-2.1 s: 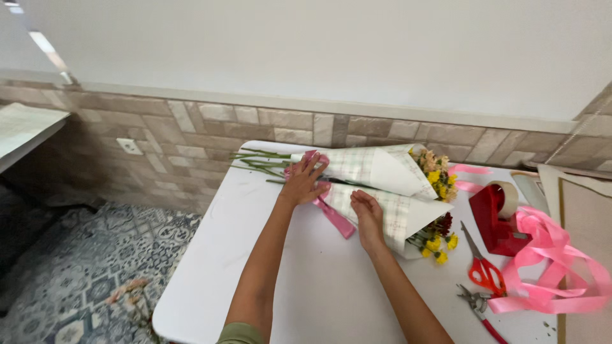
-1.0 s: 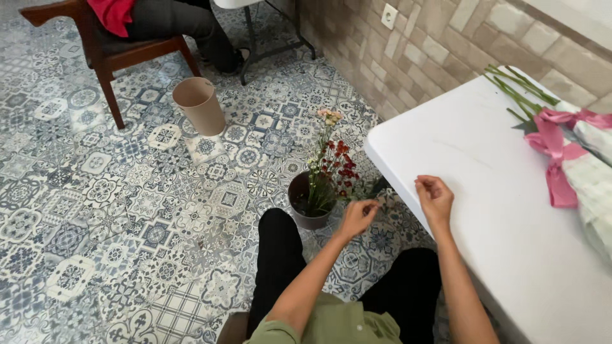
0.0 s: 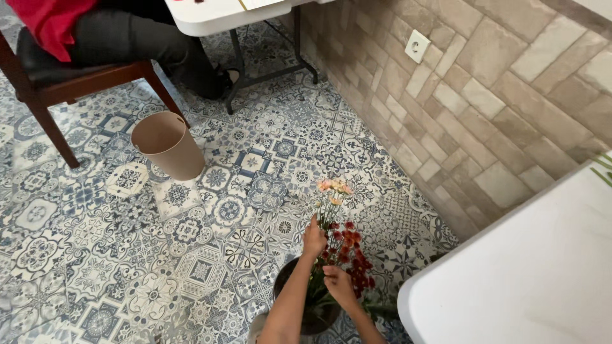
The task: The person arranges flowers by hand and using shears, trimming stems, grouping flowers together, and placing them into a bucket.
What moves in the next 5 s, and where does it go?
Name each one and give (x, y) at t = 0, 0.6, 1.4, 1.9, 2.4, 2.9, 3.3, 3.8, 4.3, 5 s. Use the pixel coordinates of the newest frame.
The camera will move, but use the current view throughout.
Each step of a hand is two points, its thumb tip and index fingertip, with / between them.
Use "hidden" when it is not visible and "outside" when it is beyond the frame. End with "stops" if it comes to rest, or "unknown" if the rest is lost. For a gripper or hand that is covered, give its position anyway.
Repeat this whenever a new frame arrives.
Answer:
peach chrysanthemum stem: (330, 205) (333, 231) (369, 246) outside outside outside outside outside outside outside
left hand: (322, 230)/(315, 212) (328, 245)/(327, 240) (359, 282)/(357, 271) outside outside outside outside outside outside outside
right hand: (324, 274)/(322, 267) (316, 272)/(320, 260) (340, 287)/(342, 277) outside outside outside outside outside outside outside

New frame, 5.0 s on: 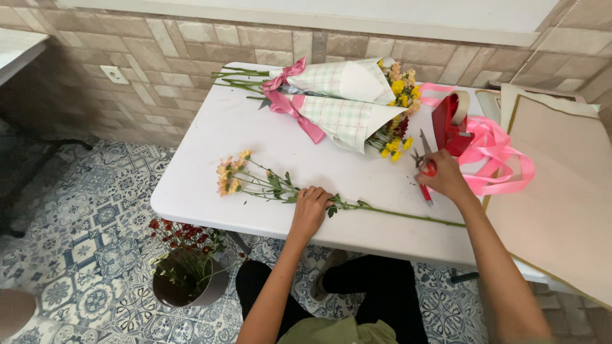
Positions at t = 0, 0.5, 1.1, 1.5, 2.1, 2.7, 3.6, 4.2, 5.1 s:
red-handled pruning shears: (424, 174) (527, 215) (480, 241) (480, 241) (477, 239) (452, 232) (394, 214) (397, 209) (392, 180)
right hand: (414, 181)/(424, 157) (552, 217)/(518, 200) (462, 236)/(467, 227) (463, 238)/(467, 228) (463, 240)/(462, 236) (436, 232)/(443, 213) (389, 220)/(398, 202) (392, 214)/(405, 198) (383, 190)/(389, 171)

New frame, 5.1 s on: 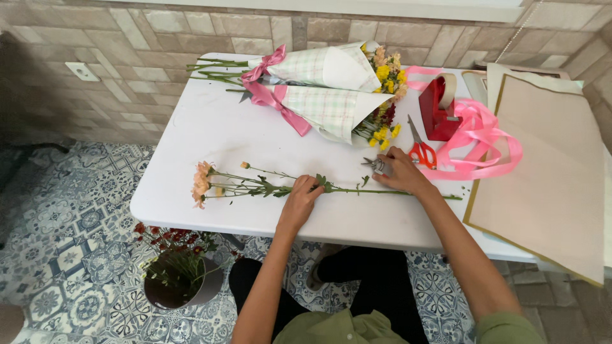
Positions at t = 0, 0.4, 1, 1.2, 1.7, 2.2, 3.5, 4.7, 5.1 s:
peach chrysanthemum stem: (282, 190) (284, 189) (285, 186) (291, 187) (305, 182) (304, 166) (297, 162) (309, 147) (309, 147)
left hand: (318, 188)/(321, 193) (319, 189)/(320, 195) (318, 189)/(320, 195) (321, 190)/(323, 197) (336, 190)/(334, 190) (332, 175)/(332, 176) (322, 170)/(325, 171) (196, 224)/(197, 217) (172, 255)/(173, 253)
right hand: (372, 178)/(377, 158) (369, 176)/(374, 153) (367, 176)/(367, 161) (359, 204)/(357, 194) (374, 195)/(371, 195) (371, 178)/(369, 178) (367, 165)/(371, 148) (227, 202)/(232, 207) (169, 255)/(181, 256)

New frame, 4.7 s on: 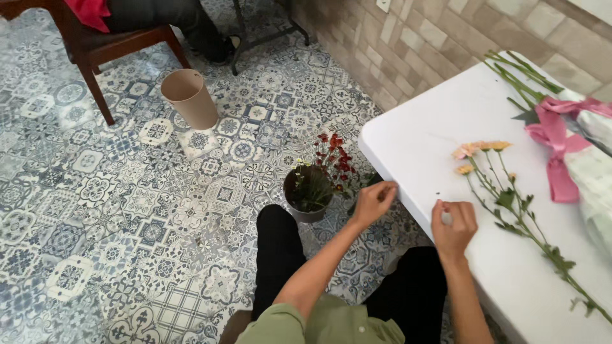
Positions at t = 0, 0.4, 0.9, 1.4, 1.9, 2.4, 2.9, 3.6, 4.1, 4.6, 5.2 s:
dark red chrysanthemum stem: hidden hidden hidden hidden (325, 186) (327, 178) (328, 165) (437, 184) (525, 234) (534, 256) (530, 265)
left hand: (395, 190)/(398, 185) (328, 182)/(328, 180) (328, 177)/(326, 169) (327, 197)/(324, 198) (319, 199)/(319, 182) (325, 195)/(323, 194) (332, 173)/(329, 175) (426, 208)/(431, 208) (551, 266)/(552, 271) (539, 247)/(540, 253) (552, 291)/(551, 284)
right hand: (444, 201)/(443, 209) (337, 183)/(343, 192) (327, 210)/(330, 208) (335, 222)/(334, 223) (320, 203)/(321, 208) (323, 185)/(328, 182) (333, 161)/(330, 164) (443, 185)/(443, 175) (542, 318)/(535, 303) (574, 337)/(569, 326) (585, 324)/(579, 316)

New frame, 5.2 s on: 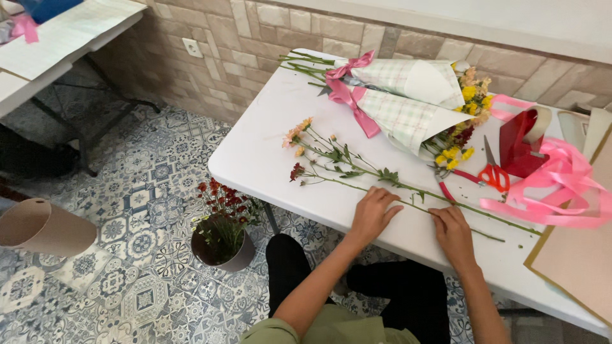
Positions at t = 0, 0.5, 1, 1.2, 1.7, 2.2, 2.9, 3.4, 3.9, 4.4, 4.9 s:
dark red chrysanthemum stem: (382, 196) (380, 200) (381, 198) (379, 199) (375, 200) (377, 198) (377, 199) (375, 198) (387, 187) (380, 184) (363, 186)
red-handled pruning shears: (447, 180) (447, 180) (453, 182) (464, 181) (523, 170) (524, 278) (514, 269) (519, 263) (490, 192) (461, 186) (456, 189)
left hand: (402, 206)/(399, 201) (415, 210)/(414, 210) (413, 207)/(415, 209) (411, 210)/(414, 211) (411, 210)/(414, 212) (412, 206)/(419, 206) (410, 208)/(418, 208) (406, 205)/(415, 208) (432, 199)/(430, 202) (420, 191)/(422, 188) (356, 189)/(355, 180)
right hand: (435, 214)/(429, 211) (441, 192)/(462, 174) (442, 196)/(465, 164) (452, 189)/(472, 159) (522, 164)/(521, 154) (524, 273)/(514, 275) (509, 264)/(508, 261) (515, 268)/(510, 272) (477, 207)/(499, 190) (451, 197)/(465, 179) (446, 201)/(461, 183)

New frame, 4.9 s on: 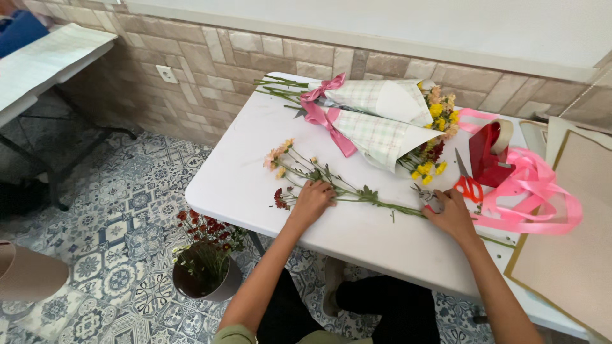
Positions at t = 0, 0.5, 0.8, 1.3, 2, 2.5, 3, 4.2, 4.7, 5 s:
peach chrysanthemum stem: (335, 183) (336, 182) (342, 183) (346, 161) stops
dark red chrysanthemum stem: (344, 199) (351, 189) (355, 189) (355, 181) (355, 181) hidden hidden hidden hidden hidden
red chrysanthemum spray: (206, 230) (206, 230) (206, 230) (206, 230) (206, 230) (206, 230) (212, 227) (194, 215) (203, 216) (195, 217)
left hand: (335, 205)/(333, 196) (340, 183)/(340, 182) (335, 180)/(342, 180) (278, 217)/(282, 209) (198, 247)/(198, 244) (202, 248)/(192, 243) (206, 249)/(203, 246) (195, 239)/(198, 239) (209, 234)/(183, 229) (197, 230)/(192, 226)
right hand: (422, 210)/(434, 192) (419, 207)/(427, 187) (414, 207)/(430, 186) (373, 188)/(374, 187) (215, 249)/(217, 251) unknown

